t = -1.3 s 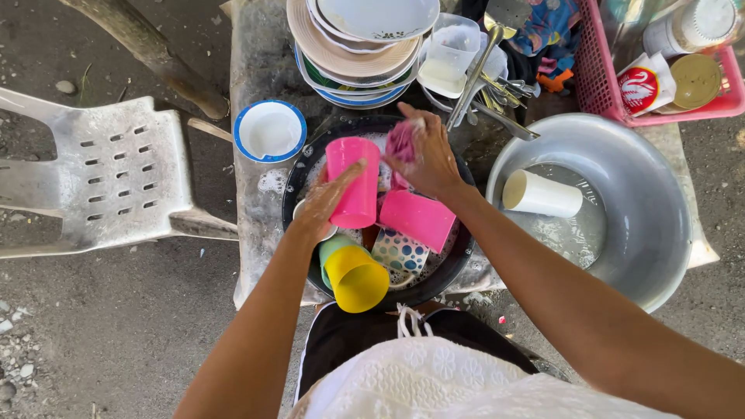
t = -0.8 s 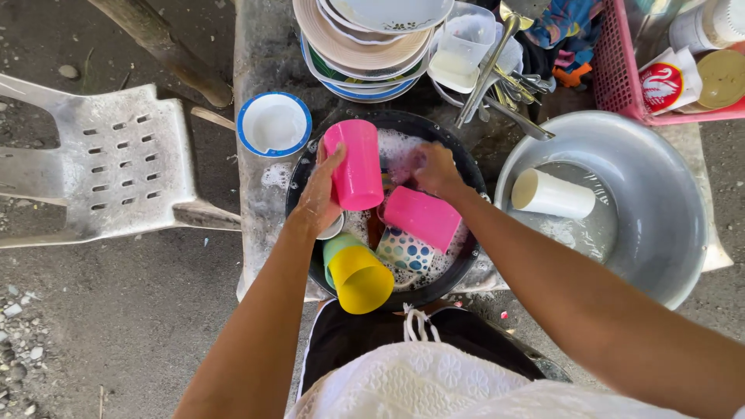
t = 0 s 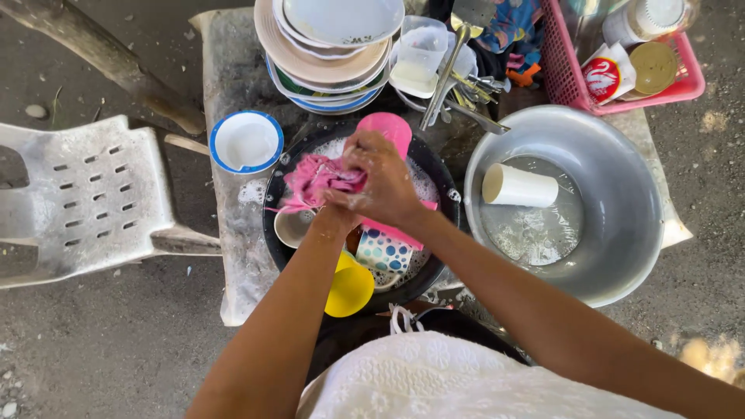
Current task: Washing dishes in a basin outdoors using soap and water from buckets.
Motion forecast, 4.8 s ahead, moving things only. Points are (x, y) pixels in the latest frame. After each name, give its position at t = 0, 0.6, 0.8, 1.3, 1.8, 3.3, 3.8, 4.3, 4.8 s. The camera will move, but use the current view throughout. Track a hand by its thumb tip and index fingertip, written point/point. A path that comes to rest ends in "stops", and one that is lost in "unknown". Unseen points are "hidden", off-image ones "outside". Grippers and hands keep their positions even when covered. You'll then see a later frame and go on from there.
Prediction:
pink plastic cup: (383, 137) (321, 184) (328, 177) (336, 169) (380, 131) (348, 182) (346, 175) (359, 148) hidden
pink dishcloth: (320, 179) (377, 156) (376, 171) (388, 164) (342, 166) (389, 168) (382, 156) (358, 174) (361, 174)
left hand: (348, 157)/(363, 148) (328, 158)/(341, 169) (317, 154)/(334, 158) (322, 151)/(332, 144) (358, 146)/(383, 152) (345, 164)/(326, 159) (333, 158)/(321, 154) (343, 153)/(371, 139) (350, 153)/(374, 153)
right hand: (329, 198)/(350, 170) (388, 162)/(394, 148) (392, 185)/(367, 161) (397, 160)/(396, 145) (340, 165)/(346, 152) (396, 193)/(391, 164) (387, 167)/(393, 154) (340, 180)/(357, 164) (343, 181)/(357, 156)

